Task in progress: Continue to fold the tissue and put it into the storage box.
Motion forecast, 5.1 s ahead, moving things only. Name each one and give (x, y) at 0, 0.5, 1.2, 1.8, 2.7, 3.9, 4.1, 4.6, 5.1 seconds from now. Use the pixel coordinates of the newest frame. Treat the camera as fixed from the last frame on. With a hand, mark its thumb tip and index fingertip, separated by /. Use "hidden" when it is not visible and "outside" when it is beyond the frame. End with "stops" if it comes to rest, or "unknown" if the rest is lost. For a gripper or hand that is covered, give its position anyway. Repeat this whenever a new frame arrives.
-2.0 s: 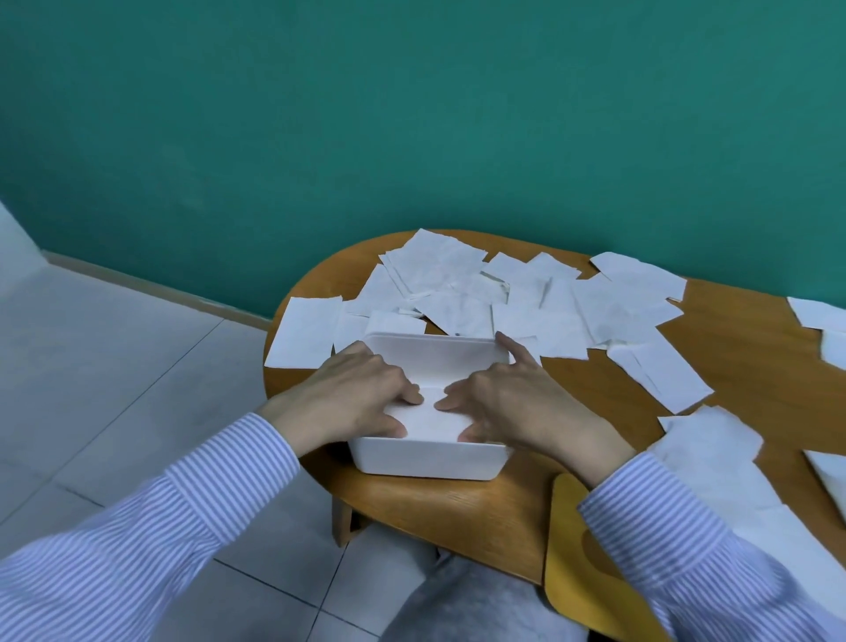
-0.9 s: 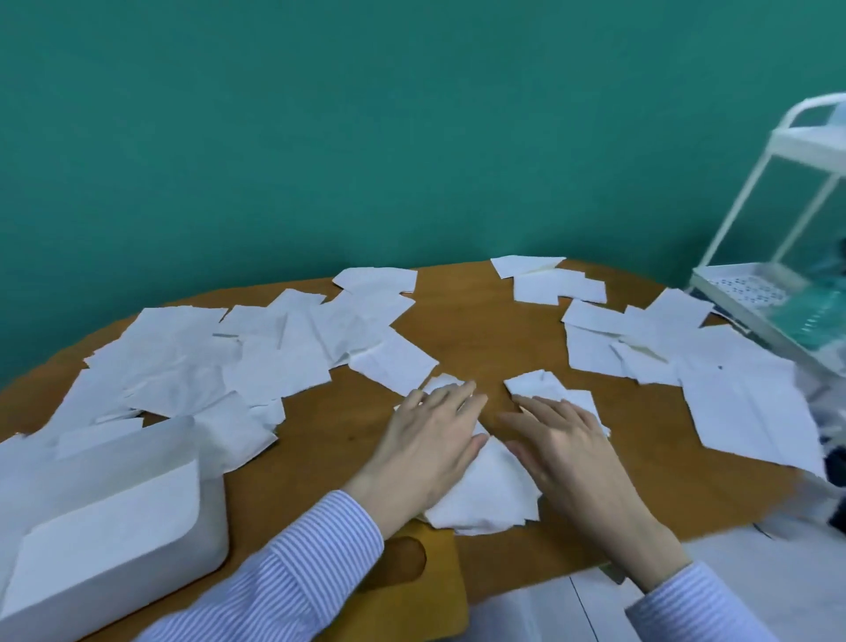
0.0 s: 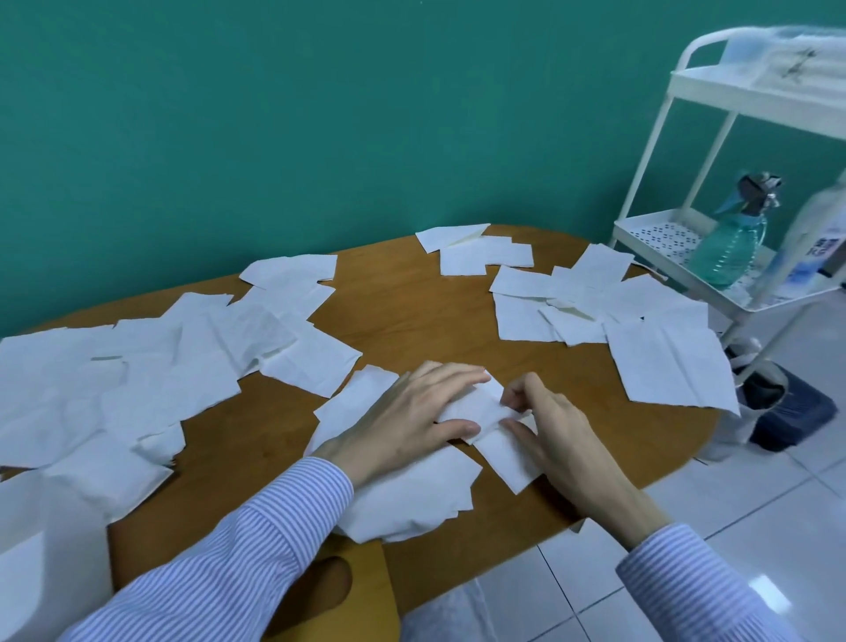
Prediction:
white tissue: (478, 405) (486, 380) (479, 377) (499, 376) (487, 436) (516, 428) (522, 444) (528, 448) (530, 446)
folded white tissue: (509, 461) (509, 461) (509, 461) (509, 461) (509, 461) (509, 461) (514, 460) (525, 457) (534, 456)
left hand: (481, 421)/(490, 377) (475, 355)/(473, 356) (463, 307)/(459, 304) (447, 367)/(447, 364) (449, 433)/(457, 418) (498, 355)/(504, 351) (512, 378)/(518, 375) (526, 381)/(527, 384) (529, 402)/(535, 395)
right hand: (502, 423)/(502, 407) (513, 371)/(517, 354) (508, 354)/(512, 336) (537, 375)/(527, 370) (515, 459)/(508, 434) (594, 438)/(581, 427) (593, 438)/(583, 423) (603, 435)/(591, 420) (574, 443)/(581, 429)

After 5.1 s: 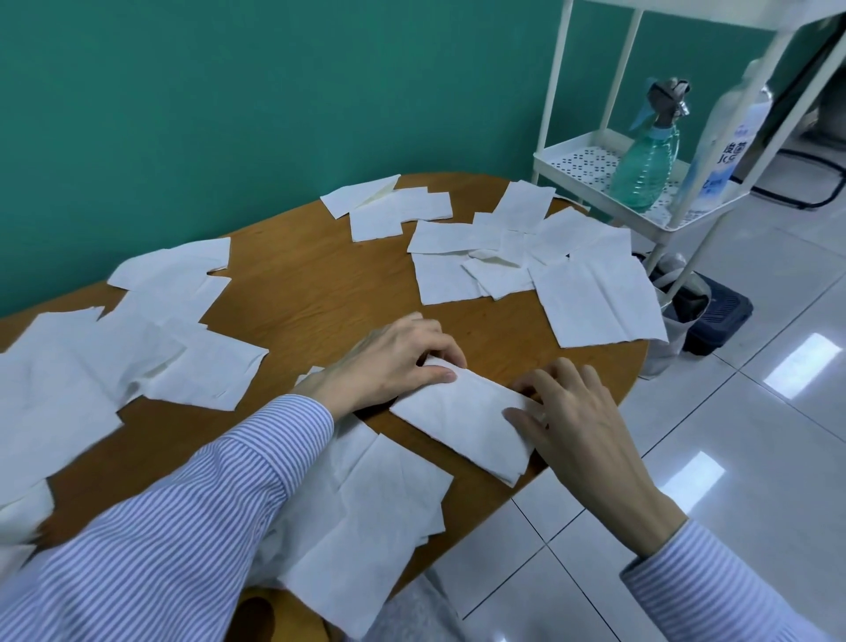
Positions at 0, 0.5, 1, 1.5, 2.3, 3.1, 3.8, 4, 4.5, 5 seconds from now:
white tissue: (465, 417) (461, 423) (249, 424) outside outside outside outside stops
folded white tissue: (471, 426) (457, 454) hidden hidden outside outside hidden hidden hidden hidden
white tissue: (370, 532) (370, 532) (370, 532) (370, 532) (370, 532) (370, 532) (370, 532) (370, 532) (336, 506) (347, 498)
left hand: (457, 372)/(463, 362) (430, 377)/(430, 372) (106, 389)/(124, 401) outside outside outside (139, 501)/(151, 432) (272, 483)/(282, 428) (295, 443)/(311, 403) (318, 468)/(322, 453)
right hand: (507, 408)/(513, 390) (502, 392)/(499, 393) (271, 344)/(238, 374) outside outside outside (220, 472)/(199, 461) (328, 466)/(307, 447) (363, 464)/(356, 427) (375, 439)/(370, 424)

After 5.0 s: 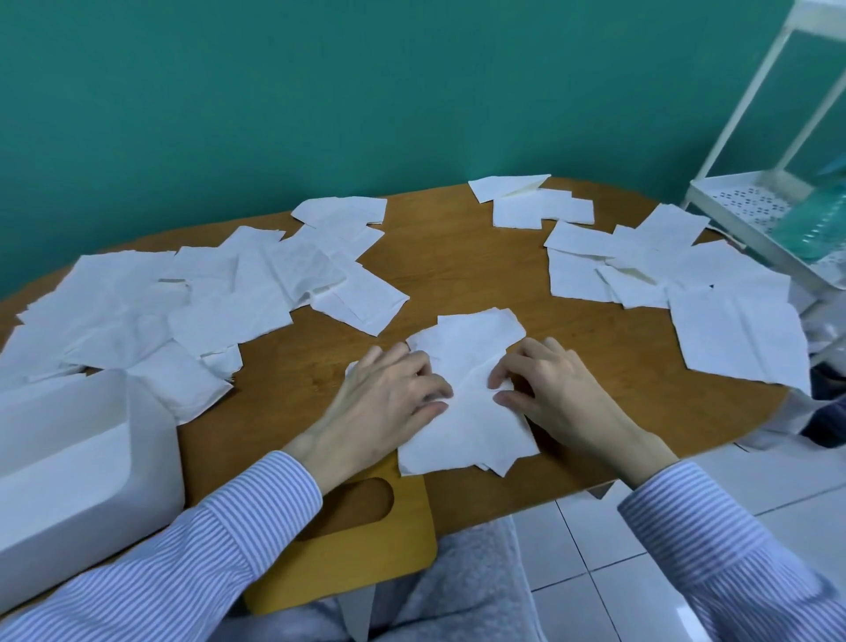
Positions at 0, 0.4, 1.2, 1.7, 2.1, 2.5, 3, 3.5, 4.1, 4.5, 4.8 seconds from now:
white tissue: (465, 430) (475, 431) (411, 359) (81, 451) (29, 495) (57, 494) (80, 492) (28, 495) stops
wrinkled white tissue: (469, 344) (469, 344) (469, 344) (469, 344) (469, 344) (469, 344) (469, 344) (469, 344) (398, 367) (408, 356) (400, 357)
left hand: (448, 398)/(450, 389) (477, 397)/(480, 366) (358, 324)/(370, 325) outside outside outside (31, 496)/(44, 460) (216, 373)/(231, 343) (382, 386)/(389, 364) (392, 360)/(398, 346) (365, 350)/(371, 327)
right hand: (496, 393)/(493, 379) (493, 379)/(492, 384) (467, 293)/(446, 308) (164, 363)/(110, 389) (71, 423)/(29, 450) (80, 421)/(58, 438) (56, 483)/(44, 468) (306, 359)/(286, 356) (450, 387)/(432, 386) (446, 348)/(435, 349) (395, 336)/(389, 321)

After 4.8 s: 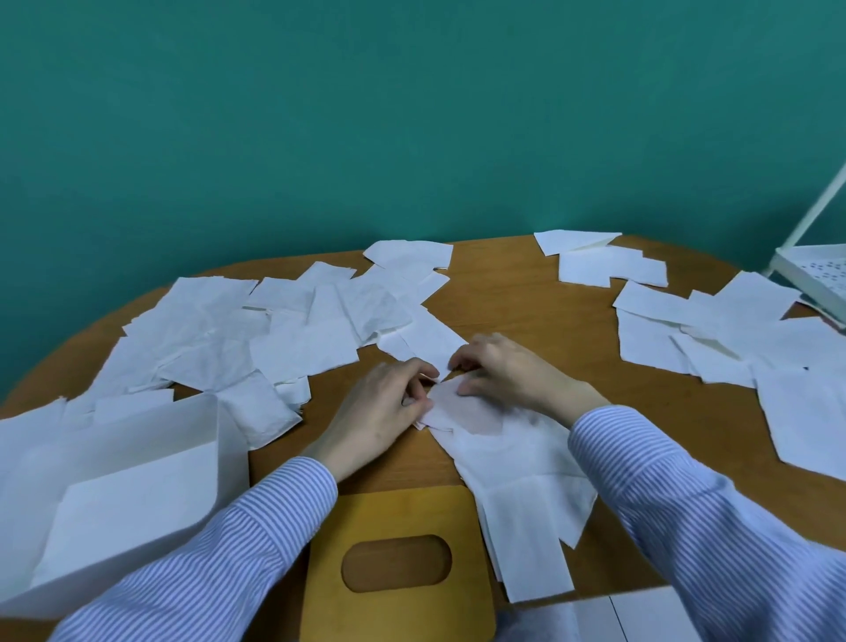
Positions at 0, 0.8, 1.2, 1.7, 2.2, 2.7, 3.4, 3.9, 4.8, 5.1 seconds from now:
wrinkled white tissue: (469, 413) (482, 377) (499, 344) (499, 364) (483, 393) (462, 394) (463, 412) (471, 406) (577, 451) (568, 444)
left hand: (431, 399)/(437, 377) (441, 330)/(443, 331) (449, 310)/(450, 312) (432, 312)/(431, 313) (439, 331)/(438, 332) (431, 355)/(430, 356) (449, 375)/(448, 367) (461, 373)/(459, 372) (555, 415)/(549, 413) (545, 411)/(542, 402)
right hand: (459, 387)/(454, 371) (504, 338)/(493, 326) (530, 330)/(532, 322) (539, 319)/(546, 318) (501, 332)/(502, 336) (490, 364)/(489, 364) (482, 393)/(487, 381) (497, 380)/(493, 375) (605, 423)/(596, 406) (591, 413)/(583, 406)

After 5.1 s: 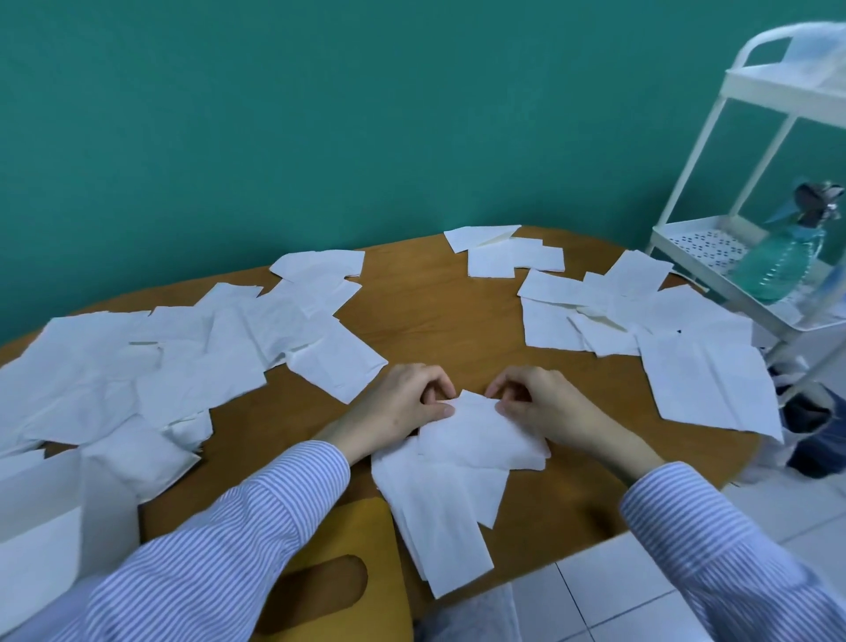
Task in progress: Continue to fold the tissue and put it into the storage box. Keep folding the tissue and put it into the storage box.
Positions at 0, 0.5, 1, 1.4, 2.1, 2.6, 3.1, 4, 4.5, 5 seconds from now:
wrinkled white tissue: (481, 434) (483, 426) (489, 415) (488, 385) (349, 414) (24, 562) (77, 551) (80, 547) (28, 560) (28, 560)
folded white tissue: (500, 450) (491, 437) (494, 426) (491, 399) (309, 460) outside outside outside hidden hidden
white tissue: (436, 519) (436, 519) (436, 519) (436, 519) (436, 519) (436, 519) (436, 519) (436, 519) (436, 519) (468, 490)
left hand: (455, 406)/(452, 398) (454, 392)/(450, 392) (459, 380)/(460, 385) (449, 354)/(452, 355) (252, 390)/(258, 393) outside outside outside (310, 482)/(328, 427) (437, 482)/(441, 479)
right hand: (498, 401)/(490, 396) (511, 405)/(512, 394) (521, 386)/(512, 383) (517, 353)/(512, 360) (363, 390)/(366, 392) outside (27, 523)/(17, 523) outside (357, 493)/(351, 445) (512, 481)/(462, 469)

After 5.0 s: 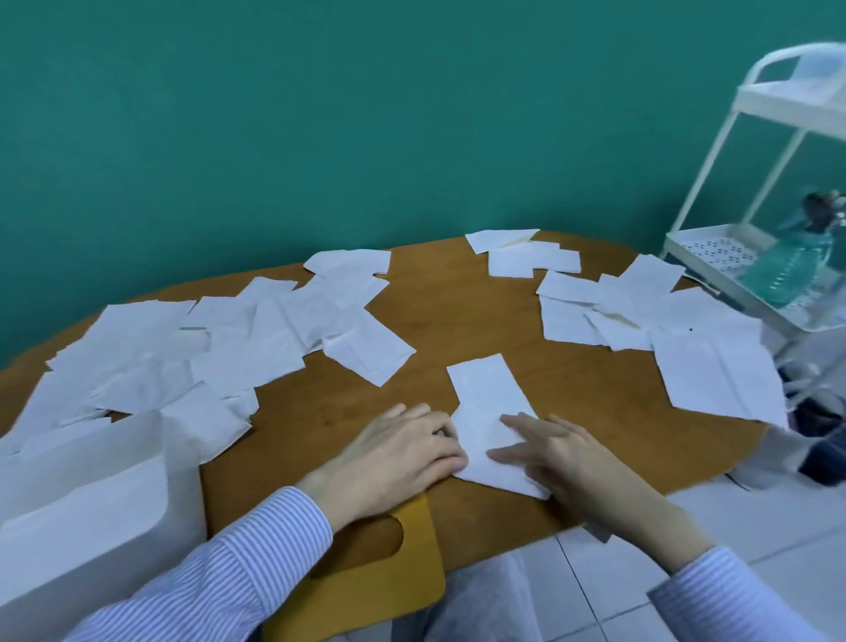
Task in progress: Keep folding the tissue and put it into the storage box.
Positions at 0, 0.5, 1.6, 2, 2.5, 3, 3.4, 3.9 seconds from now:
white tissue: (496, 457) (500, 458) (518, 474) (510, 470) (501, 471) (506, 475) (504, 477) (516, 467)
folded white tissue: (486, 388) (486, 388) (486, 388) (486, 388) (486, 388) (486, 388) (482, 394) (511, 411)
left hand: (466, 453)/(467, 453) (487, 420)/(485, 409) (486, 469)/(485, 442) (471, 424)/(477, 418) (466, 466)/(462, 461) (481, 457)/(495, 418) (481, 433)/(489, 415) (496, 412)/(493, 419)
right hand: (532, 456)/(487, 444) (531, 454)/(530, 428) (568, 455)/(558, 455) (560, 437)/(553, 435) (526, 514)/(519, 516) (550, 465)/(533, 435) (541, 448)/(535, 434) (562, 444)/(569, 440)

